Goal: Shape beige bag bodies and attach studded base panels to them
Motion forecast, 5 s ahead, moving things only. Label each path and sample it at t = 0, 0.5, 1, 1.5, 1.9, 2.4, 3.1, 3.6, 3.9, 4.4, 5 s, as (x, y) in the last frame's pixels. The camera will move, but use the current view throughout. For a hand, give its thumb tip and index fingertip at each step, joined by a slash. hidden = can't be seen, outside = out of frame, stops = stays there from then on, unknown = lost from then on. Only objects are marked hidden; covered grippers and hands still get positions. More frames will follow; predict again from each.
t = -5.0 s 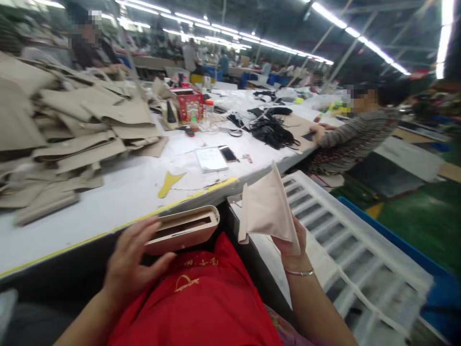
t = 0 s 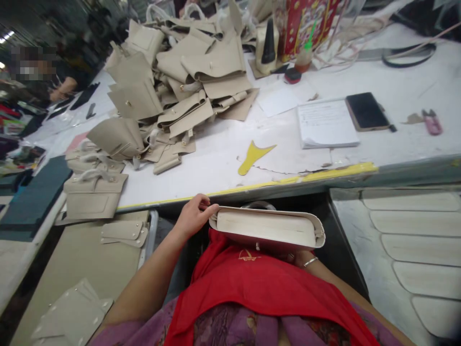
beige bag body: (263, 246) (257, 246) (258, 240) (258, 241) (256, 240) (261, 240) (259, 240) (258, 238) (255, 238) (254, 231) (252, 233)
cream base panel with lining: (265, 226) (258, 225) (259, 221) (259, 220) (259, 220) (264, 219) (262, 221) (262, 220) (256, 221) (252, 222) (250, 222)
left hand: (217, 205)/(212, 204) (219, 216)/(214, 223) (221, 211)/(218, 220) (221, 212)/(217, 220) (212, 203)/(218, 217) (220, 213)/(215, 220) (215, 210)/(217, 217) (221, 211)/(214, 218) (227, 214)/(215, 216) (290, 245)/(301, 232) (287, 245)/(298, 230)

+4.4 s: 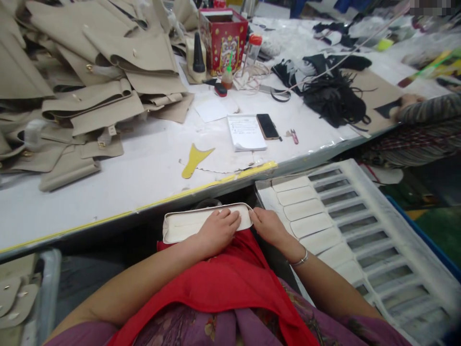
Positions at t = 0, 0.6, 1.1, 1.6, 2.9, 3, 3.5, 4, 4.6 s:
beige bag body: (205, 231) (203, 233) (203, 232) (202, 232) (207, 238) (208, 235) (214, 236) (215, 237) (211, 237)
cream base panel with lining: (202, 223) (200, 223) (199, 221) (200, 222) (207, 221) (207, 220) (215, 222) (218, 224) (215, 225)
left hand: (235, 233)/(242, 219) (233, 234)/(240, 218) (233, 233)/(238, 218) (234, 238)/(238, 218) (166, 222)/(163, 216) (170, 221)/(170, 209) (218, 209)/(224, 206) unknown
right hand: (250, 211)/(253, 221) (247, 212)/(250, 219) (247, 211)/(251, 220) (248, 211)/(251, 218) (237, 214)/(248, 216) (241, 212)/(246, 211) (237, 205)/(232, 205) (237, 212)/(232, 211) (224, 210)/(230, 206)

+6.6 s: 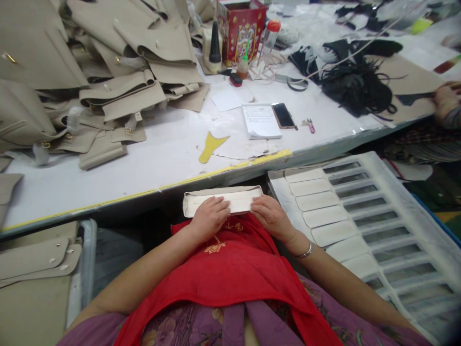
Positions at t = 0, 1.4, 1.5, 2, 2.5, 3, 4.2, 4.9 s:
beige bag body: (232, 213) (232, 209) (233, 209) (232, 210) (230, 208) (230, 204) (220, 205) (223, 210)
left hand: (227, 215)/(230, 212) (228, 210)/(226, 212) (228, 210)/(227, 212) (226, 209)/(225, 211) (224, 207)/(224, 208) (224, 206)/(224, 205) (197, 207)/(199, 208) (212, 159)/(204, 153)
right hand: (253, 212)/(249, 211) (251, 206)/(251, 209) (251, 206)/(251, 205) (250, 207)/(255, 219) (244, 206)/(241, 212) (228, 201)/(227, 211) (196, 206)/(197, 217) (224, 217)/(222, 224)

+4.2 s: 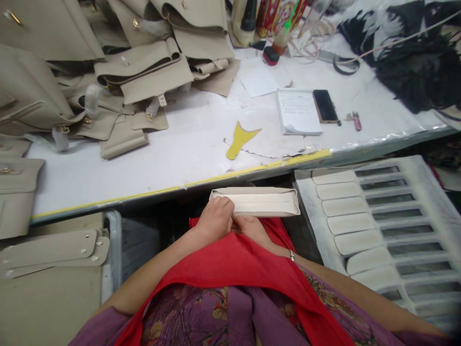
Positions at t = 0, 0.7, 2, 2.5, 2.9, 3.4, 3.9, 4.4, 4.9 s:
beige bag body: (256, 214) (266, 225) (275, 226) (275, 228) (268, 224) (275, 226) (253, 223) (251, 221) (245, 218)
cream base panel with lining: (255, 202) (268, 213) (276, 214) (275, 216) (268, 214) (271, 209) (252, 212) (251, 210) (246, 207)
yellow Y-shaped scraper: (241, 138) (245, 139) (301, 204) (300, 206) (295, 205) (296, 175) (303, 216) (307, 216) (292, 206)
left hand: (230, 214)/(231, 214) (245, 158)/(236, 149) (309, 184)/(296, 193) (302, 196)/(284, 202) (288, 199)/(276, 204) (274, 228)/(267, 192) (296, 220)/(307, 189) (292, 217)/(309, 190) (284, 223)/(303, 187)
right hand: (229, 213)/(231, 225) (270, 235)/(262, 239) (305, 186)/(302, 192) (295, 190)/(296, 194) (282, 191)/(284, 193) (292, 168)/(293, 169) (317, 209)/(313, 211) (308, 204)/(302, 202) (300, 193)/(297, 196)

